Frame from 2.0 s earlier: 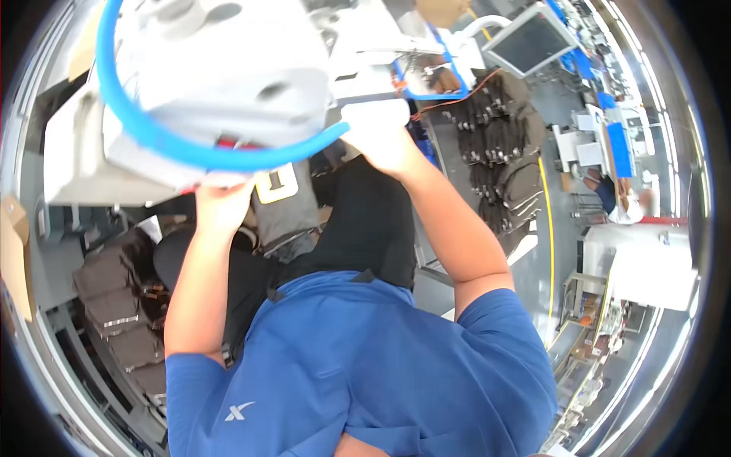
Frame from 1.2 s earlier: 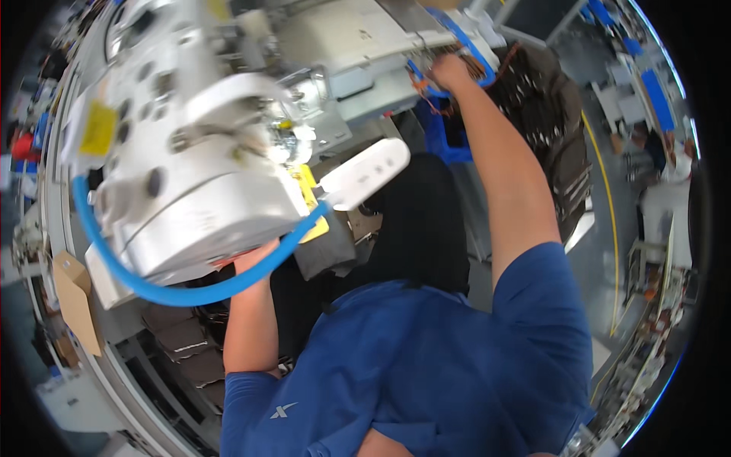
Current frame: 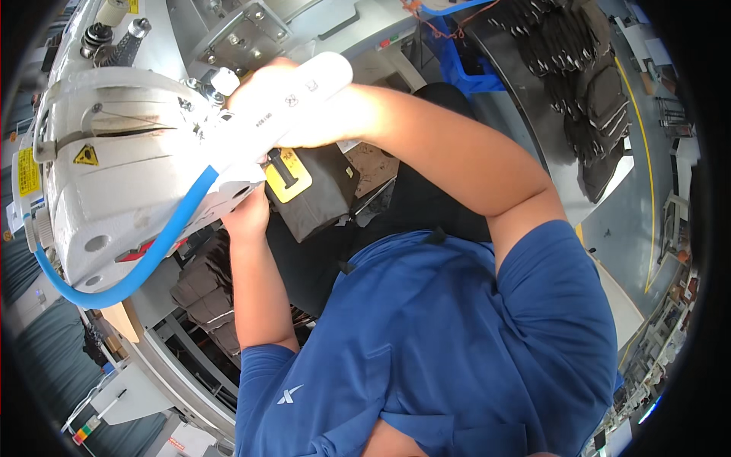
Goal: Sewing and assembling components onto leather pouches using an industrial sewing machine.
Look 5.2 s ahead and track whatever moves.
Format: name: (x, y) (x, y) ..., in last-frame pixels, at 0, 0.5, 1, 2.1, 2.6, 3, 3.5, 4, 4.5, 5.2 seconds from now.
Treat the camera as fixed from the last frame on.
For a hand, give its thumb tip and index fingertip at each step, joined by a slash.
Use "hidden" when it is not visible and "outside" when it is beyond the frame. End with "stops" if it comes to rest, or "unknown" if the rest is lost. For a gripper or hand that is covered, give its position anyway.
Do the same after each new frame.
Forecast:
dark brown zippered pouch: (313, 192) (316, 191) (327, 199) (341, 172) (359, 191) (279, 170) (313, 123) (293, 160) (265, 176) (260, 177)
left hand: (262, 159)/(240, 143) (260, 158)/(234, 144) (282, 172)/(274, 154) (264, 160)/(276, 144) (301, 262)/(333, 225) (289, 212)/(287, 205) (278, 198)/(274, 183) (271, 190)/(262, 185) (274, 187)/(266, 190) (270, 193)/(263, 191)
right hand: (252, 151)/(249, 130) (256, 144)/(248, 133) (305, 175)/(295, 162) (354, 99)/(343, 90) (406, 178)/(377, 167) (347, 260)/(342, 104) (338, 144)/(351, 141) (332, 151)/(301, 143) (334, 158)/(308, 147) (338, 165)/(313, 152)

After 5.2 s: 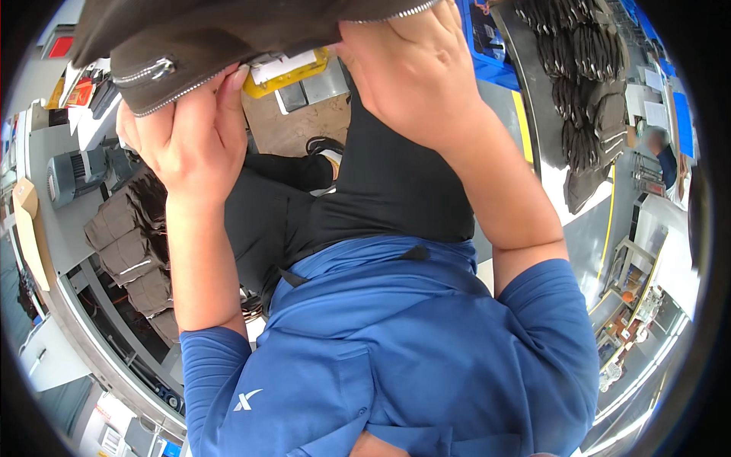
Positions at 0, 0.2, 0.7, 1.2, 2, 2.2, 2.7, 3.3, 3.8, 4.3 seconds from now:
dark brown zippered pouch: (228, 32) (199, 37) (232, 32) (294, 102) (297, 80) (291, 84) (288, 83) (283, 94) (287, 95) (274, 89)
left hand: (230, 67)/(222, 59) (226, 70)/(219, 61) (223, 83)/(214, 78) (259, 214)/(237, 116) (284, 122)/(273, 162) (279, 127)/(271, 166) (227, 92)/(223, 108) (260, 26)/(265, 1) (270, 40)/(274, 19) (260, 32)/(268, 8)
right hand: (347, 43)/(324, 10) (337, 40)/(315, 7) (343, 64)/(317, 30) (375, 35)/outside (338, 90)/(367, 110) (342, 80)/(369, 106) (326, 43)/(331, 18) (324, 58)/(297, 37) (312, 61)/(303, 40) (306, 83)/(299, 54)

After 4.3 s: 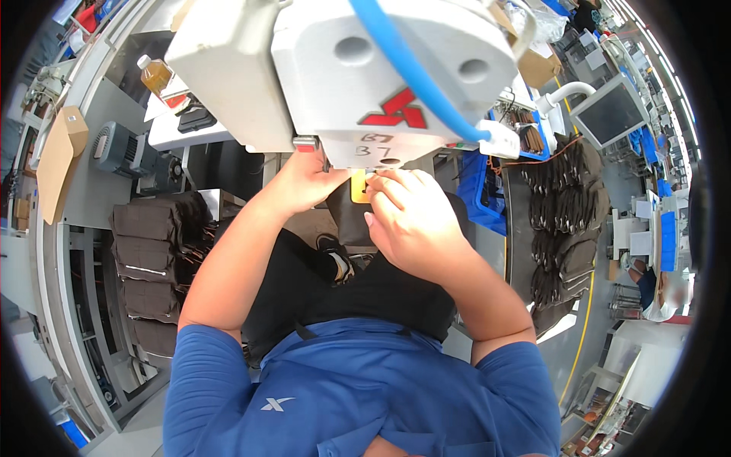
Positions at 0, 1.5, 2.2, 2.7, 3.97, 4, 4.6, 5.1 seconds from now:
dark brown zippered pouch: (353, 215) (347, 213) (346, 200) (346, 202) (337, 223) (338, 224) (349, 208) (355, 198)
left hand: (352, 166)/(361, 148) (342, 173)/(347, 156) (320, 159)/(325, 145) (314, 162)/(319, 149) (327, 173)/(338, 156) (326, 173)/(337, 156) (326, 162)/(329, 148) (321, 160)/(324, 148)
right hand: (373, 220)/(377, 201) (373, 226)/(375, 203) (371, 229)/(374, 191) (368, 239)/(373, 199) (350, 252)/(358, 218) (349, 252)/(358, 219) (362, 252)/(370, 210) (368, 244)/(381, 199)

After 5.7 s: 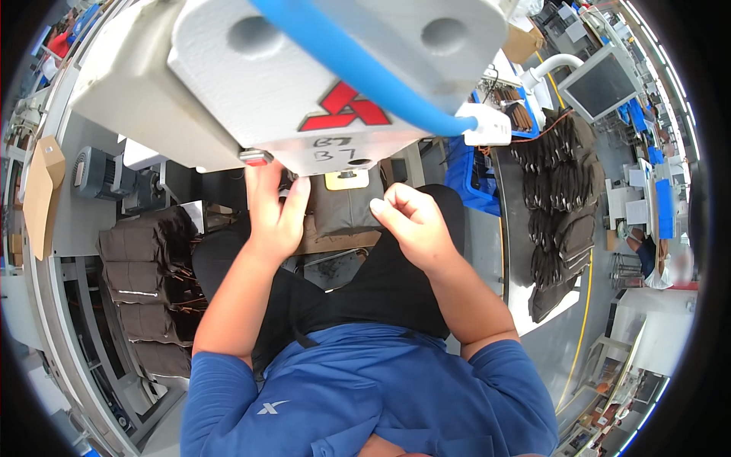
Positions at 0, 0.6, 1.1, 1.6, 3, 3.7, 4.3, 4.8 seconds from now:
dark brown zippered pouch: (346, 206) (349, 222) (361, 284) (360, 299) (367, 310) (353, 331) (351, 343) (309, 328)
left hand: (309, 183)/(303, 157) (336, 249)/(320, 241) (355, 332)/(333, 331) (364, 346)/(343, 345) (375, 360)/(351, 356) (347, 309)/(341, 306) (338, 300)/(331, 309) (209, 307)/(224, 299)
right hand: (372, 204)/(389, 221) (373, 218)/(390, 239) (447, 109)/(454, 98) (452, 115)/(455, 108) (474, 103)/(478, 95) (361, 320)/(366, 302) (359, 317)/(357, 302) (386, 301)/(387, 283)

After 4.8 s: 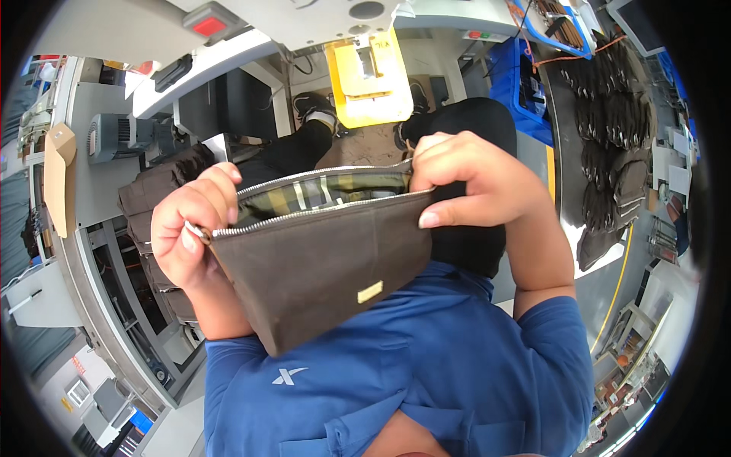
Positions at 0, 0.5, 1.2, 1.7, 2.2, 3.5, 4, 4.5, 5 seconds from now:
dark brown zippered pouch: (323, 260) (351, 232) (339, 235) (312, 203) (247, 216) (266, 224) (265, 228) (188, 225) (83, 403)
left hand: (196, 241)/(221, 230) (315, 226)/(328, 208) (270, 251)/(280, 180) (248, 207)/(245, 178) (215, 257)/(213, 246) (227, 248)/(231, 235) (238, 230)/(227, 227) (167, 267)/(159, 215) (95, 420)/(76, 399)
right hand: (425, 225)/(426, 201) (394, 283)/(397, 277) (404, 296)/(394, 289) (387, 258)/(374, 244) (311, 247)/(301, 214) (332, 189)/(307, 189) (338, 248)/(310, 222) (281, 190)/(267, 160) (298, 189)/(290, 181)

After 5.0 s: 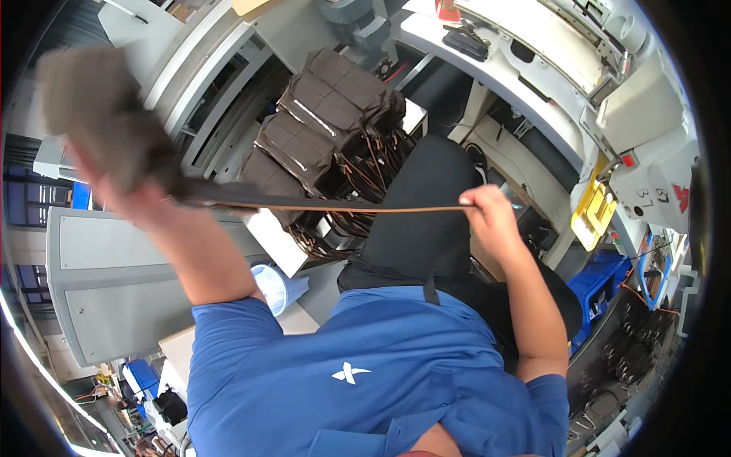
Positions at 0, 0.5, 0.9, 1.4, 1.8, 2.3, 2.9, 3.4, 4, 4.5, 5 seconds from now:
dark brown zippered pouch: (108, 120) (137, 232) (266, 184) (265, 190) (268, 183) (283, 185) stops
short dark leather strip: hidden hidden hidden hidden hidden hidden hidden (576, 275) (523, 286) (533, 277) (528, 286)
left hand: (86, 152)/(94, 110) (127, 237)/(119, 196) (262, 194)/(262, 206) (262, 200)/(262, 206) (261, 170)/(267, 181) (288, 136)/(268, 125) (444, 154)/(436, 132) (491, 229)/(497, 216) (540, 252)/(532, 255) (530, 297)/(546, 268) (536, 284)/(540, 275)
right hand: (464, 209)/(465, 199) (437, 213)/(442, 196) (463, 222)/(467, 210) (480, 230)/(484, 223) (483, 234)/(488, 227) (556, 252)/(558, 252) (641, 264)/(640, 271) (565, 303)/(555, 321) (519, 308)/(530, 288) (521, 301)/(526, 296) (513, 311)/(518, 305)

